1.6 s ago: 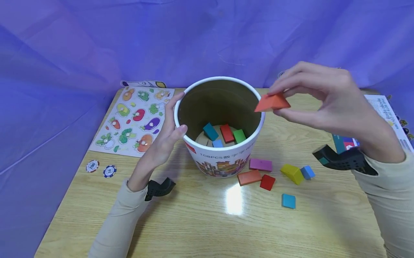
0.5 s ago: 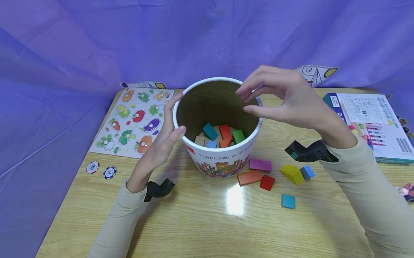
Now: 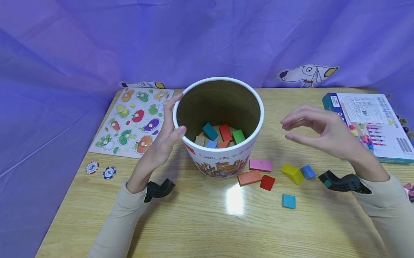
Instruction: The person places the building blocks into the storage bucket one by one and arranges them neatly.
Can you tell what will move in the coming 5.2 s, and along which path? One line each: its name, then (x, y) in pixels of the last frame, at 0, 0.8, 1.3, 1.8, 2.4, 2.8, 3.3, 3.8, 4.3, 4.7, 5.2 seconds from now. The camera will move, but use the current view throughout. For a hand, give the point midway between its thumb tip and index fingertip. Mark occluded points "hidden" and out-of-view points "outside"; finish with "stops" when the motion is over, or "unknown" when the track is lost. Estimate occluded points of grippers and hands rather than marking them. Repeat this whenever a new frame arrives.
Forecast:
pink rectangular block: (261, 165) (261, 165) (266, 164) (291, 130) (253, 87) (230, 96) (220, 139) stops
orange rectangular block: (249, 177) (249, 177) (249, 177) (249, 177) (249, 177) (249, 177) (249, 177) (249, 177) (250, 178) (250, 182) (251, 188)
right hand: (284, 133) (262, 167) (266, 164) (290, 132) (256, 92) (233, 99) (246, 109) (272, 160) (251, 179) (248, 183) (246, 189)

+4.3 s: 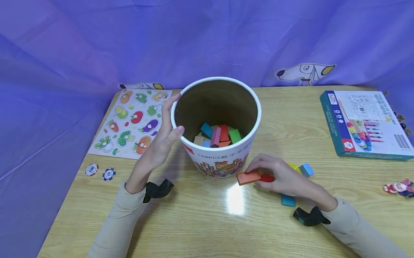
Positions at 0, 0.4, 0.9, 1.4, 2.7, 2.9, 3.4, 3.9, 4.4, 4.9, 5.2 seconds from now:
orange rectangular block: (248, 177) (248, 181) (249, 187) (271, 167) (221, 104) (221, 116) (223, 139) stops
yellow block: (294, 168) (294, 168) (294, 168) (294, 168) (294, 168) (294, 168) (294, 168) (294, 168) (287, 166) (286, 157) (294, 116)
right hand: (249, 178) (246, 182) (244, 188) (268, 170) (220, 106) (222, 106) (284, 121) (293, 168) (283, 166) (286, 157) (297, 121)

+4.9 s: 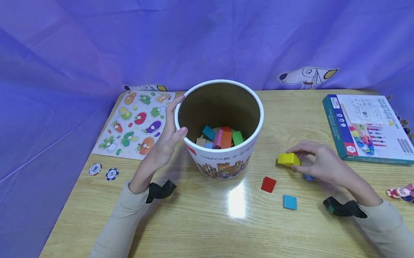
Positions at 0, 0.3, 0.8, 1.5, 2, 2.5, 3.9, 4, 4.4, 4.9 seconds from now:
yellow block: (289, 160) (296, 119) (226, 103) (242, 139) stops
small blue block: (309, 177) (309, 177) (309, 177) (309, 177) (309, 177) (309, 177) (262, 107) (248, 104) (229, 107) (215, 147)
right hand: (289, 159) (299, 124) (230, 104) (222, 105) (284, 124) (309, 171) (262, 111) (248, 108) (232, 104) (262, 114)

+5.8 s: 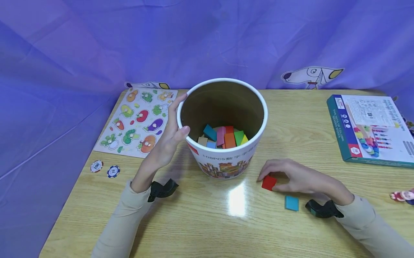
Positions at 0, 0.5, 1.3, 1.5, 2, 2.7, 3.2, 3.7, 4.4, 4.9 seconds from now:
red block: (269, 183) (274, 177) (280, 115) (243, 106) (230, 102) (213, 144) stops
teal square block: (292, 203) (292, 203) (292, 203) (292, 203) (292, 203) (292, 203) (292, 203) (291, 200) (270, 111) (230, 100)
right hand: (264, 185) (271, 179) (279, 120) (244, 111) (229, 107) (295, 149) (289, 203) (286, 201) (271, 114) (228, 101)

